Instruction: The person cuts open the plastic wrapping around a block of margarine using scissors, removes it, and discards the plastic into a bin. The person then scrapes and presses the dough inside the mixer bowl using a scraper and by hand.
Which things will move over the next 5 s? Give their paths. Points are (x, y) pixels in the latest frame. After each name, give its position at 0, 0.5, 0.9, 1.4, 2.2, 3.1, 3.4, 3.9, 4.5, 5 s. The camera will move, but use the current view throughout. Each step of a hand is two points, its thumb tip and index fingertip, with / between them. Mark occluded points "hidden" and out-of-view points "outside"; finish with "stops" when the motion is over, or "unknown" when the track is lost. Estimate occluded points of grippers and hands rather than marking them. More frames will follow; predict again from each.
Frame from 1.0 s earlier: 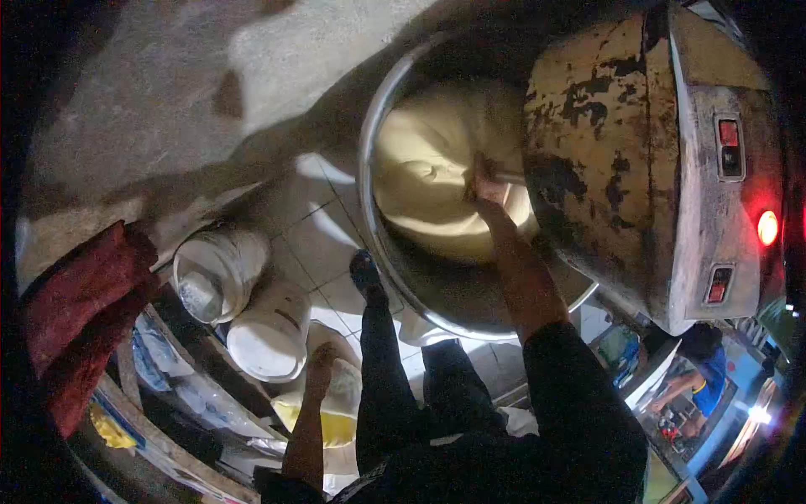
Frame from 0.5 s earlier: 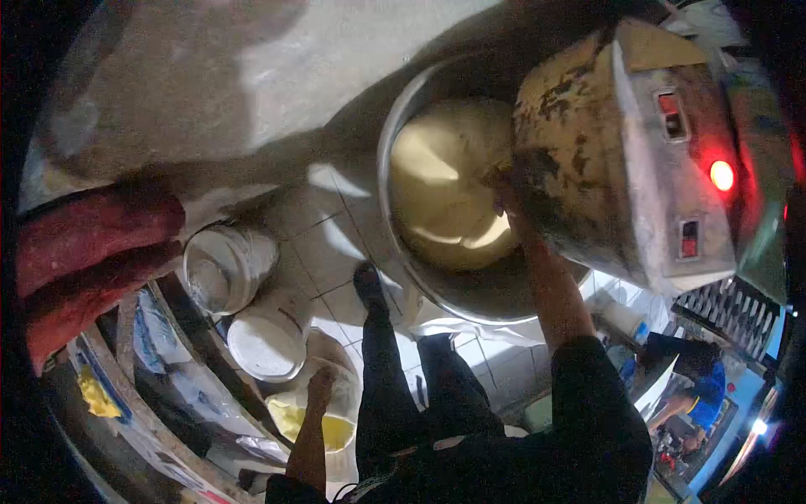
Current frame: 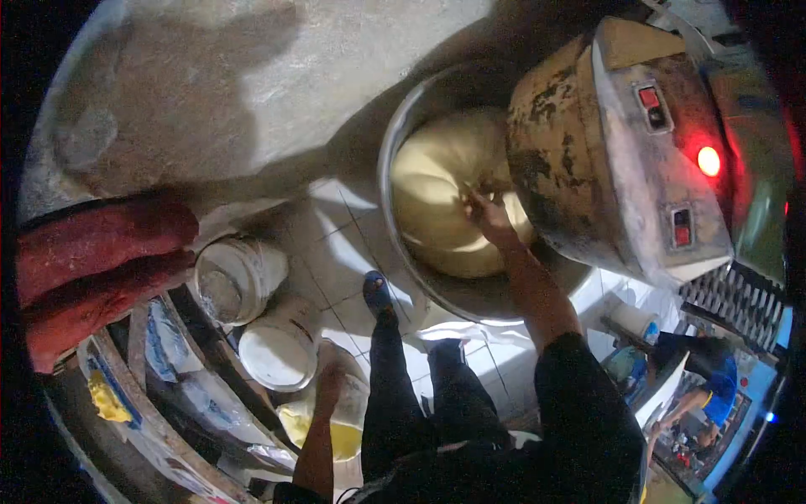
right hand: (484, 203)/(473, 188) (483, 194)/(474, 182) (462, 221)/(462, 217) (462, 231)/(461, 227) (475, 259)/(473, 270) (453, 266)/(447, 247) (440, 249)/(433, 226) (450, 251)/(448, 241) (462, 256)/(458, 245) (451, 252)/(443, 229)

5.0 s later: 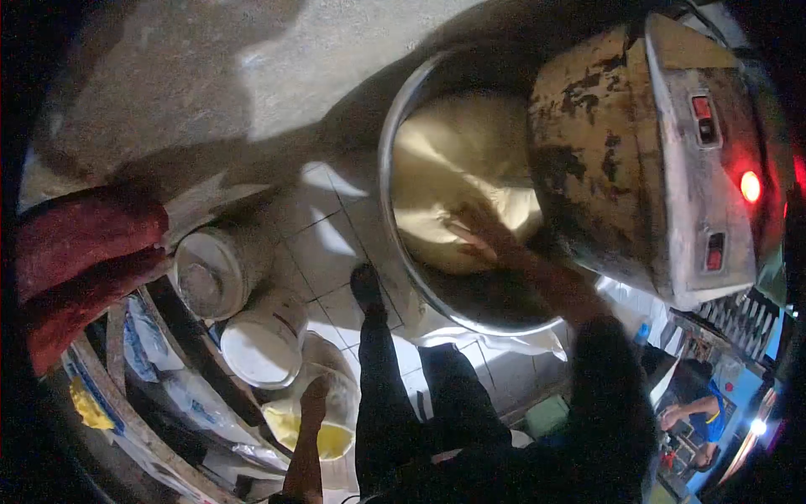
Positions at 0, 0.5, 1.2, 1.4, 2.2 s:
left hand: (326, 390)/(326, 382) (336, 400)/(332, 390) (431, 443)/(427, 433) (445, 445)/(441, 436) (464, 459)/(459, 448)
right hand: (454, 251)/(445, 226) (475, 334)/(479, 310) (567, 394)/(566, 393) (562, 410)/(559, 407) (547, 443)/(546, 440)

